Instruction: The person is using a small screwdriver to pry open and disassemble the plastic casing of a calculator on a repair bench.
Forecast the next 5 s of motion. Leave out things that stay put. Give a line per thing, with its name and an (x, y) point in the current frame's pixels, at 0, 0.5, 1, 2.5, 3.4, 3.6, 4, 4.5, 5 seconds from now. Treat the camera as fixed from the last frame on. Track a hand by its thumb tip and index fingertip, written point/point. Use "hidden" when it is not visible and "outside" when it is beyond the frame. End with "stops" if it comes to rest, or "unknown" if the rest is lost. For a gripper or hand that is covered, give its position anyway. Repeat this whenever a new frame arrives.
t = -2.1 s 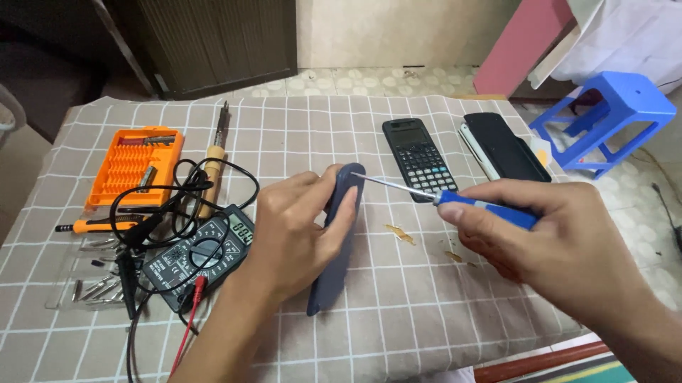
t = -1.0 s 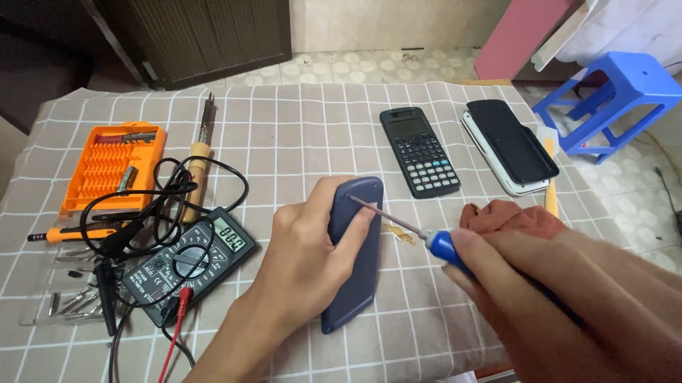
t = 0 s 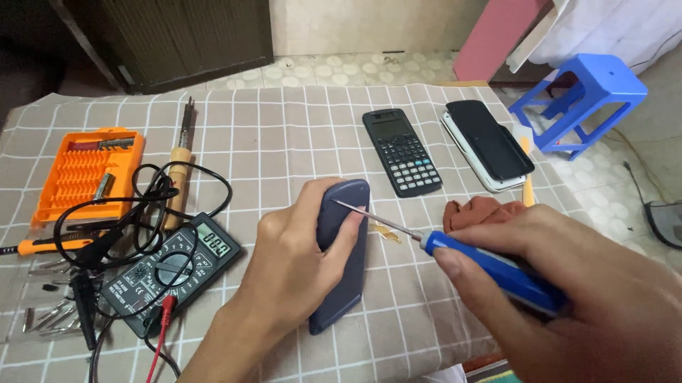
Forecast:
dark blue calculator: (341, 257) (344, 250) (341, 248) (344, 239) stops
blue-handled screwdriver: (442, 245) (651, 85) (555, 102) (393, 157) (362, 185) (361, 177) (363, 179) (361, 154) (359, 152)
left hand: (356, 218)/(347, 185) (313, 177)/(338, 189) (315, 174)/(324, 206) (360, 200)/(345, 174) (362, 197)/(346, 176) (362, 198)/(346, 174) (360, 199)/(348, 176) (358, 199)/(343, 172) (355, 200)/(341, 176)
right hand: (453, 264)/(446, 233) (664, 109)/(622, 95) (535, 115)/(525, 118) (370, 175)/(370, 176) (365, 172)/(365, 175) (372, 172)/(362, 171) (378, 181)/(367, 175) (354, 177)/(391, 183) (351, 171)/(384, 181)

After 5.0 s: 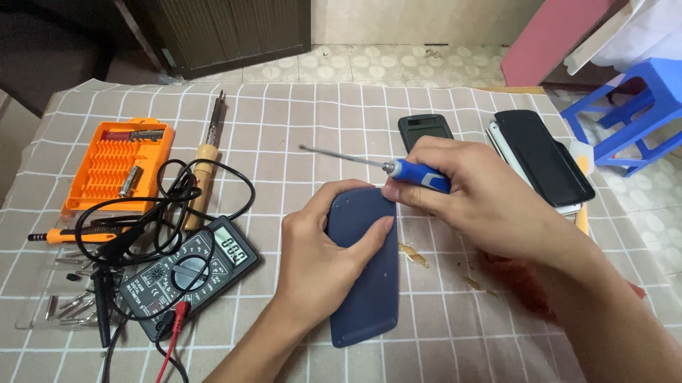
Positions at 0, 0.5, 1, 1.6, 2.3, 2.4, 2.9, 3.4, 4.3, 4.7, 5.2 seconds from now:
blue-handled screwdriver: (395, 168) (387, 188) (397, 166) (401, 161) (479, 206) (479, 208) (454, 213) (450, 212) (418, 169) (393, 160) (396, 157)
left hand: (386, 221)/(372, 192) (387, 222)/(372, 194) (385, 219)/(373, 194) (383, 217)/(373, 195) (365, 199)/(358, 184) (357, 192)/(355, 181) (356, 193)/(355, 183) (353, 194)/(354, 184) (351, 204)/(354, 201) stops
right hand: (384, 189)/(420, 203) (389, 203)/(387, 192) (382, 194)/(392, 201) (383, 189)/(378, 194) (490, 221)/(489, 196) (489, 225)/(488, 196) (458, 224)/(453, 204) (453, 220)/(447, 204) (421, 163)/(420, 146) (409, 141)/(387, 111) (417, 135)/(412, 66)

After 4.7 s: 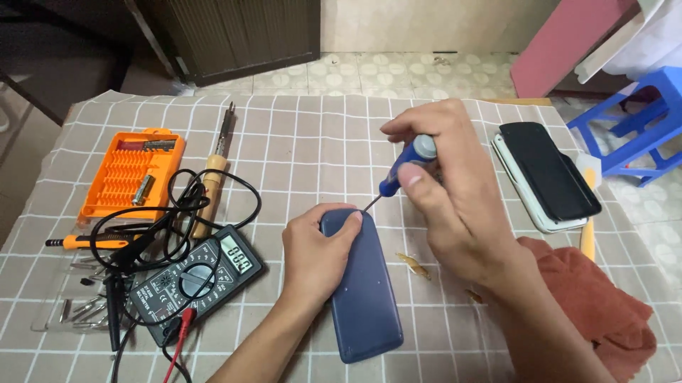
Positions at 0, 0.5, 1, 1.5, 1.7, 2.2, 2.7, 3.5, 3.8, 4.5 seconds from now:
blue-handled screwdriver: (394, 180) (398, 177) (388, 178) (390, 177) (394, 184) (404, 176) (401, 175) (407, 169) (412, 180) (408, 175)
left hand: (356, 214)/(359, 212) (356, 215)/(360, 214) (356, 215)/(360, 214) (357, 215)/(360, 213) (357, 214)/(360, 212) (359, 215)/(360, 212) (342, 210)/(363, 212) (343, 213)/(361, 211) stops
right hand: (410, 163)/(390, 131) (419, 156)/(414, 88) (403, 167)/(396, 107) (410, 159)/(402, 113) (373, 170)/(394, 130) (379, 180)/(395, 123) (407, 159)/(398, 113) (428, 144)/(417, 94) (405, 167)/(420, 124) (427, 156)/(436, 108)

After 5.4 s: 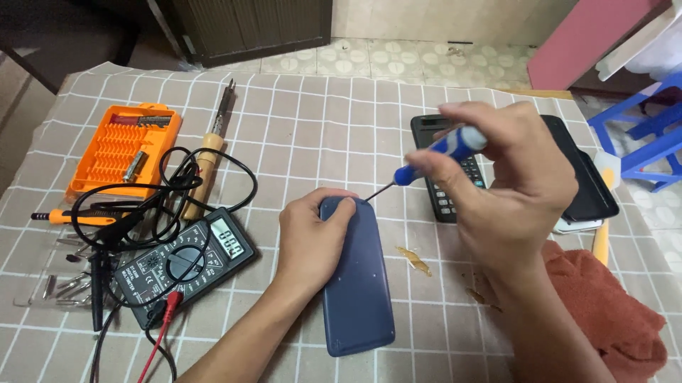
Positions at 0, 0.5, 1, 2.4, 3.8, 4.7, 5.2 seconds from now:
right hand: (409, 152)/(448, 113) (433, 141)/(463, 95) (470, 140)/(467, 71) (435, 131)/(481, 79) (460, 130)/(472, 76) (454, 131)/(478, 67) (450, 130)/(478, 69)

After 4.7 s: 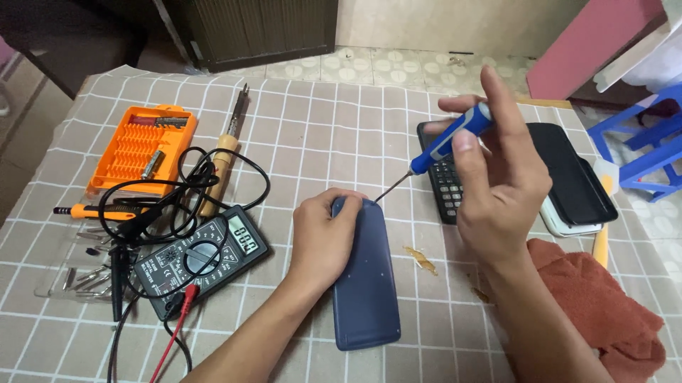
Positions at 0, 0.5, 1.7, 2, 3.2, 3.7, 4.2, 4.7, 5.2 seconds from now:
blue-handled screwdriver: (427, 159) (426, 161) (431, 162) (432, 165) (434, 169) (420, 155) (421, 159) (434, 171) (430, 175)
right hand: (465, 133)/(488, 75) (461, 133)/(488, 77) (461, 146)/(474, 92) (466, 147)/(475, 96) (450, 130)/(475, 124) (461, 138)/(465, 84) (424, 139)/(453, 127) (454, 178)/(440, 153) (432, 186)/(447, 167)

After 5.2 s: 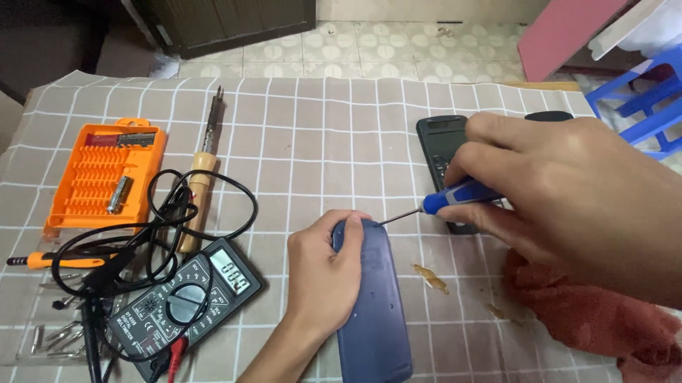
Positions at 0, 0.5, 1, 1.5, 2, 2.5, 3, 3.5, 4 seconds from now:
dark blue calculator: (372, 303) (370, 305) (372, 307) (373, 312) (369, 310) (371, 310) (371, 300) (379, 287) (375, 305)
blue-handled screwdriver: (442, 200) (442, 213) (444, 206) (444, 211) (440, 216) (455, 215) (454, 137) (410, 153) (458, 193)
left hand: (353, 217)/(375, 225) (353, 217)/(374, 222) (357, 216)/(379, 224) (357, 224)/(379, 230) (358, 220)/(376, 228) (365, 221)/(379, 226) (312, 195)/(387, 211) (299, 185)/(394, 198) (315, 196)/(408, 215)
right hand: (445, 214)/(461, 190) (466, 227)/(455, 216) (458, 211)/(483, 205) (439, 224)/(487, 205) (443, 229)/(453, 224) (455, 230)/(476, 220) (466, 137)/(456, 147) (423, 152)/(409, 170) (465, 210)/(453, 180)

